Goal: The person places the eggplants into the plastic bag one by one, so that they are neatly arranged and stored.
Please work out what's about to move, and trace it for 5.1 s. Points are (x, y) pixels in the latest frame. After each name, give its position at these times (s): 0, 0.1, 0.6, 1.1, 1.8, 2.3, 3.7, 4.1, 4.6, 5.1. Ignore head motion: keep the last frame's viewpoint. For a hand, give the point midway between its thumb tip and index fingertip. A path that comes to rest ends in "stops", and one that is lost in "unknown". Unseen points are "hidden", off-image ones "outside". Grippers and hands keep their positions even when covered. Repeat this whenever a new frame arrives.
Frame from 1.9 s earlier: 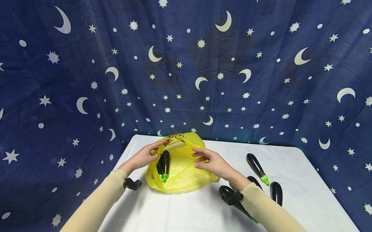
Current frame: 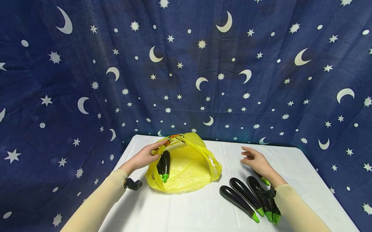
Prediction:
right hand: (243, 154) (245, 154) (252, 157) (257, 159) (259, 162) (262, 164) stops

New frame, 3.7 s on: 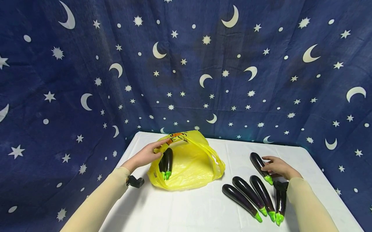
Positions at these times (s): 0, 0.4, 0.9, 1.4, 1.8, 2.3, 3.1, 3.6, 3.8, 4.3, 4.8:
dark purple eggplant with green stem: (260, 168) (260, 167) (260, 167) (260, 167) (257, 164) (251, 158) (242, 152) (235, 150) (231, 150) (223, 151) (215, 153)
right hand: (265, 164) (265, 164) (264, 164) (263, 165) (261, 161) (255, 155) (246, 149) (238, 147) (235, 147) (227, 148) (219, 150)

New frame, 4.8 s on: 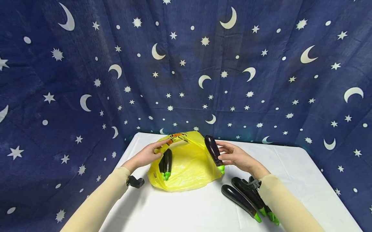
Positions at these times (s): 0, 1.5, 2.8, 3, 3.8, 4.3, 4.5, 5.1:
dark purple eggplant with green stem: (214, 153) (192, 164) (181, 159) (180, 158) (176, 160) stops
right hand: (218, 150) (195, 162) (183, 156) (182, 155) (178, 158) stops

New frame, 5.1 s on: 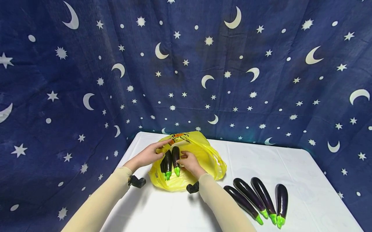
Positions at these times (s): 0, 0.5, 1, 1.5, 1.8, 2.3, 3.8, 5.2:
right hand: (180, 158) (182, 157) (183, 160) (192, 162) (204, 161) (225, 159) (280, 175) (287, 195)

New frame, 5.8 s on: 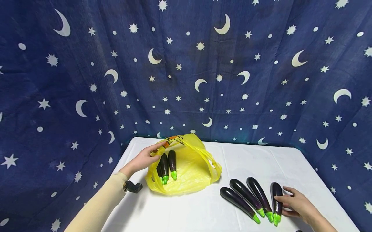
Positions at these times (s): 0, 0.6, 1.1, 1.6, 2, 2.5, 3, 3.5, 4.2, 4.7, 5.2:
dark purple eggplant with green stem: (277, 202) (278, 204) (278, 203) (278, 202) (280, 198) (273, 181) (255, 172) (240, 168) (219, 165) (207, 166) (195, 169)
right hand: (283, 195) (283, 196) (282, 196) (282, 196) (286, 191) (279, 176) (261, 167) (244, 161) (221, 158) (208, 158) (196, 161)

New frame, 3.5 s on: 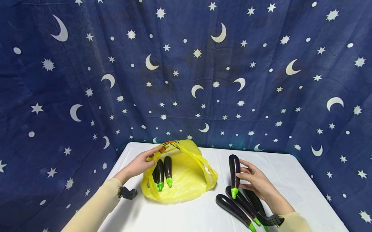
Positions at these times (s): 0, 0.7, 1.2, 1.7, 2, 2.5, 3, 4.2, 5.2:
dark purple eggplant with green stem: (235, 175) (213, 171) (201, 172) (190, 175) (185, 175) (180, 174) (175, 171) (177, 166) (175, 166)
right hand: (240, 167) (217, 164) (204, 164) (192, 167) (188, 168) (181, 167) (177, 164) (179, 161) (177, 161)

